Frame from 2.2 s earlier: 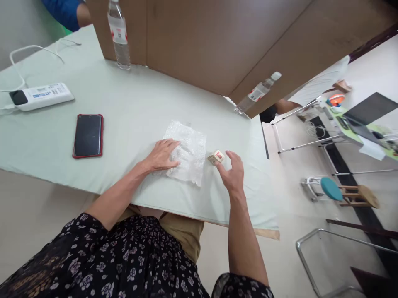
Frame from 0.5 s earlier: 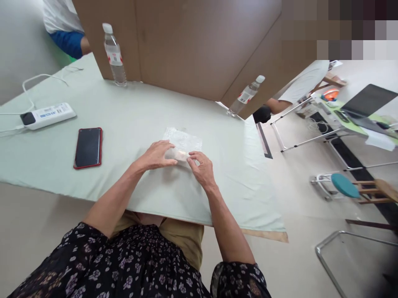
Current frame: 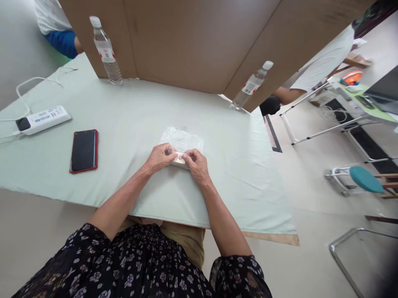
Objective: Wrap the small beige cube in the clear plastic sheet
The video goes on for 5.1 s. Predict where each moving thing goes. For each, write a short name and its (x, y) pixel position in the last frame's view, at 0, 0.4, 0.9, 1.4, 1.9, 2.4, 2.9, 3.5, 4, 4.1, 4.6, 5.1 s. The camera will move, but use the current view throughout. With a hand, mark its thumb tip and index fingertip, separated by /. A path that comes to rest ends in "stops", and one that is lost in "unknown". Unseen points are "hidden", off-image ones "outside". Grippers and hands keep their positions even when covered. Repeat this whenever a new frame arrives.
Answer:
small beige cube: (180, 159) (178, 167) hidden hidden hidden hidden (184, 172) (183, 172) (182, 172) (182, 172) hidden hidden
clear plastic sheet: (182, 147) (182, 154) (182, 154) (181, 154) (185, 154) (189, 156) (187, 159) (185, 156) (183, 157) (183, 158) (181, 156) (177, 156)
left hand: (177, 155)/(172, 156) (175, 163)/(170, 164) (167, 163)/(167, 154) (163, 159)/(154, 156) (166, 160)/(163, 160) unknown
right hand: (184, 155)/(184, 157) (186, 160)/(186, 161) (174, 173)/(171, 165) (170, 169)/(171, 165) (171, 169)/(171, 164) (180, 173)/(179, 169) (193, 170)/(205, 162) (186, 165)/(195, 153) (187, 167)/(197, 155) (187, 167)/(197, 154) (186, 164)/(189, 154) (186, 170)/(183, 157)

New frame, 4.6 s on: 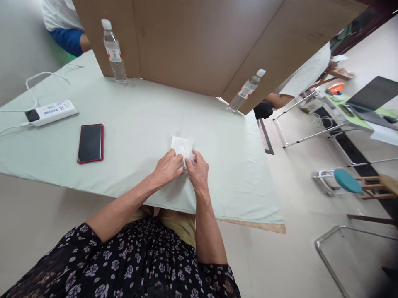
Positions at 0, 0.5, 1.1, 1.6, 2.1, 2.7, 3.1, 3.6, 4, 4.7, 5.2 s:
small beige cube: hidden hidden hidden (182, 167) (183, 167) (183, 166) (181, 165) (180, 170) (180, 161) (182, 157) (181, 158)
clear plastic sheet: (183, 151) (179, 151) (179, 148) (180, 152) (182, 152) (183, 152) (182, 154) (179, 170) (180, 159) (182, 153) (182, 155)
left hand: (181, 166)/(181, 163) (181, 167)/(181, 160) (180, 162)/(176, 161) (178, 164)/(178, 155) (179, 164)/(183, 156) (178, 164)/(181, 158) (177, 163)/(174, 149) (177, 166)/(177, 161) (176, 161)/(180, 154) (182, 156)/(183, 149) (183, 157)/(184, 151)
right hand: (188, 159)/(190, 150) (188, 163)/(184, 152) (184, 168)/(181, 151) (186, 152)/(187, 149) (181, 148)/(185, 149) (181, 146)/(181, 145) (182, 151)/(178, 150) (182, 174)/(176, 164) (182, 160)/(179, 156) (182, 164)/(186, 148) (177, 167)/(179, 155)

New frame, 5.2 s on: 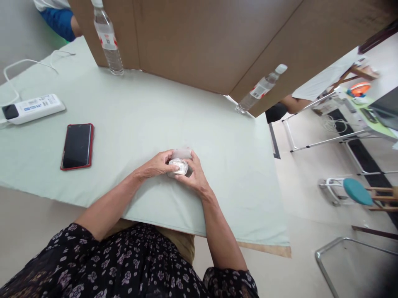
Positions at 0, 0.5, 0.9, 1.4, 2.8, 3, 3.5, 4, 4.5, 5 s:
left hand: (180, 168)/(182, 160) (180, 165)/(182, 160) (179, 168)/(180, 152) (176, 164)/(175, 166) (178, 167)/(178, 168) (177, 166)/(178, 166) (176, 165)/(174, 146) (180, 171)/(181, 154) stops
right hand: (173, 177)/(177, 162) (173, 174)/(180, 158) (179, 172)/(183, 162) (184, 164)/(182, 166) (181, 159)/(184, 161) (182, 159)/(181, 163) (178, 175)/(176, 164) (178, 169)/(180, 163) (182, 164)/(181, 161) (180, 162)/(180, 160)

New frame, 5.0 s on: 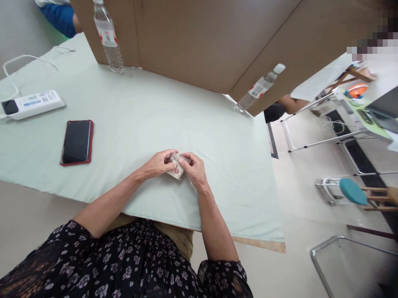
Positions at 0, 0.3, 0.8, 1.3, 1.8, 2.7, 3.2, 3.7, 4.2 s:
small beige cube: (176, 170) (177, 169) (176, 168) (175, 165) (172, 161) stops
clear plastic sheet: (177, 166) (177, 166) (176, 165) (175, 163) (172, 160) stops
left hand: (176, 167)/(180, 152) (177, 168)/(180, 152) (176, 164)/(178, 152) (175, 158)/(176, 151) (168, 155)/(171, 146) stops
right hand: (179, 158)/(179, 157) (180, 155)/(178, 158) (180, 154)/(178, 156) (179, 157)/(175, 157) (172, 166)/(172, 157) (172, 166)/(170, 160) stops

